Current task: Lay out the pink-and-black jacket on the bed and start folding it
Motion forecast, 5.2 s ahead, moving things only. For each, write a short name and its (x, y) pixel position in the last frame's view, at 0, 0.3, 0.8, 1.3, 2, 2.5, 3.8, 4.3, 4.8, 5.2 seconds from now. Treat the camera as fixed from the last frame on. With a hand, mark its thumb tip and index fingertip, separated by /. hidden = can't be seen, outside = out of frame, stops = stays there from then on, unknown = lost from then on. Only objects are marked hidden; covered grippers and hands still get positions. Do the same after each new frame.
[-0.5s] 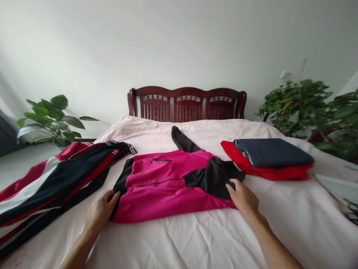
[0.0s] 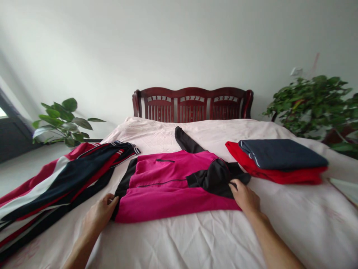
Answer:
pink-and-black jacket: (179, 184) (180, 184) (182, 184) (181, 184) (181, 183) (182, 184) (180, 193) (181, 189) (181, 185) (180, 185)
left hand: (119, 196)/(116, 201) (138, 186)/(143, 185) (144, 195)/(144, 194) (144, 196)/(140, 197) (143, 188)/(138, 194) (138, 202)/(130, 203) (129, 250)/(128, 257) (125, 227)/(118, 234) (134, 199)/(130, 201) (144, 196)/(144, 190)
right hand: (231, 184)/(231, 182) (233, 182)/(232, 179) (185, 189)/(183, 187) (190, 191)/(188, 193) (179, 196)/(184, 190) (183, 208)/(184, 198) (194, 219)/(182, 215) (190, 217)/(190, 212) (185, 197)/(187, 195) (183, 202)/(184, 197)

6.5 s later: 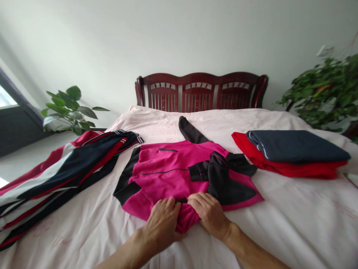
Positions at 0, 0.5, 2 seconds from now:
left hand: (184, 236)/(182, 210) (171, 227)/(182, 201) (119, 195)/(117, 190)
right hand: (194, 206)/(188, 205) (194, 200)/(183, 194) (178, 210)/(175, 214)

